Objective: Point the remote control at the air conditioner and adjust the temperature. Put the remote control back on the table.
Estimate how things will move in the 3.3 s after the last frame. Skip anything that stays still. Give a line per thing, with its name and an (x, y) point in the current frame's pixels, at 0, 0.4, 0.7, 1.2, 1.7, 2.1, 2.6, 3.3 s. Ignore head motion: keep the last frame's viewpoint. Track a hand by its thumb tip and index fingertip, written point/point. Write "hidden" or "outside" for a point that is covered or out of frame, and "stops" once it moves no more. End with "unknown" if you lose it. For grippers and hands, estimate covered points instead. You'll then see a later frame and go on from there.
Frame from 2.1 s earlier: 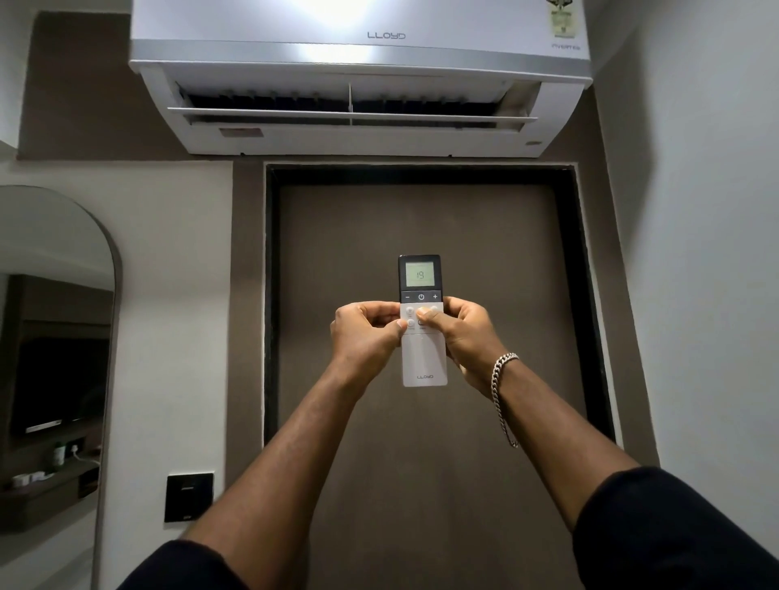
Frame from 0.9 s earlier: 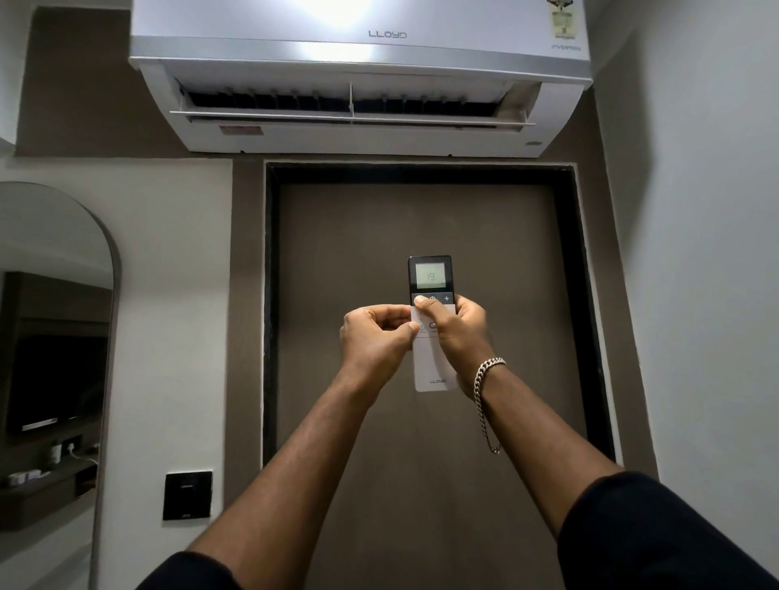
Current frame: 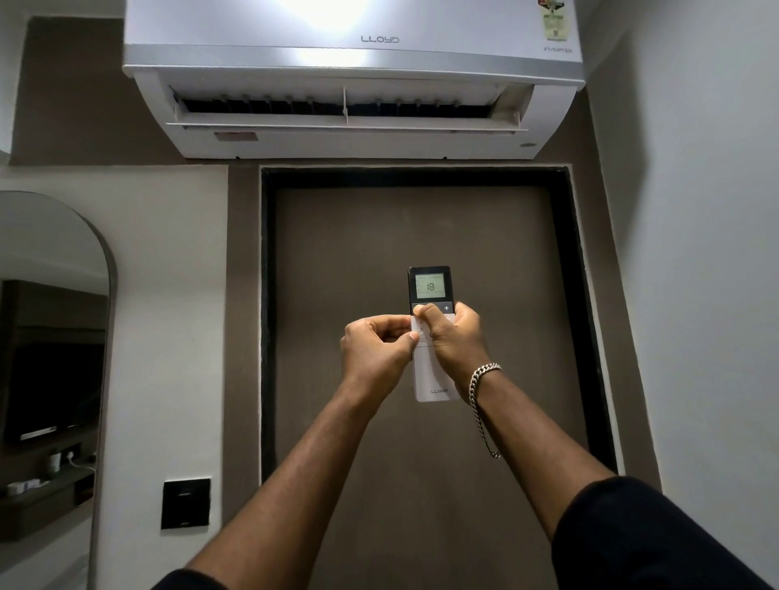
white air conditioner remote with black display: (433, 333) (432, 335) (432, 334) (424, 337) (432, 369) (527, 499) outside hidden
left hand: (415, 332)/(413, 323) (412, 333)/(410, 322) (413, 333)/(410, 324) (404, 339)/(402, 328) (413, 373)/(414, 363) (510, 510)/(512, 495) outside unknown
right hand: (418, 304)/(424, 310) (417, 304)/(427, 312) (417, 303)/(427, 310) (409, 311)/(414, 312) (426, 349)/(424, 350) (547, 496)/(544, 492) outside unknown

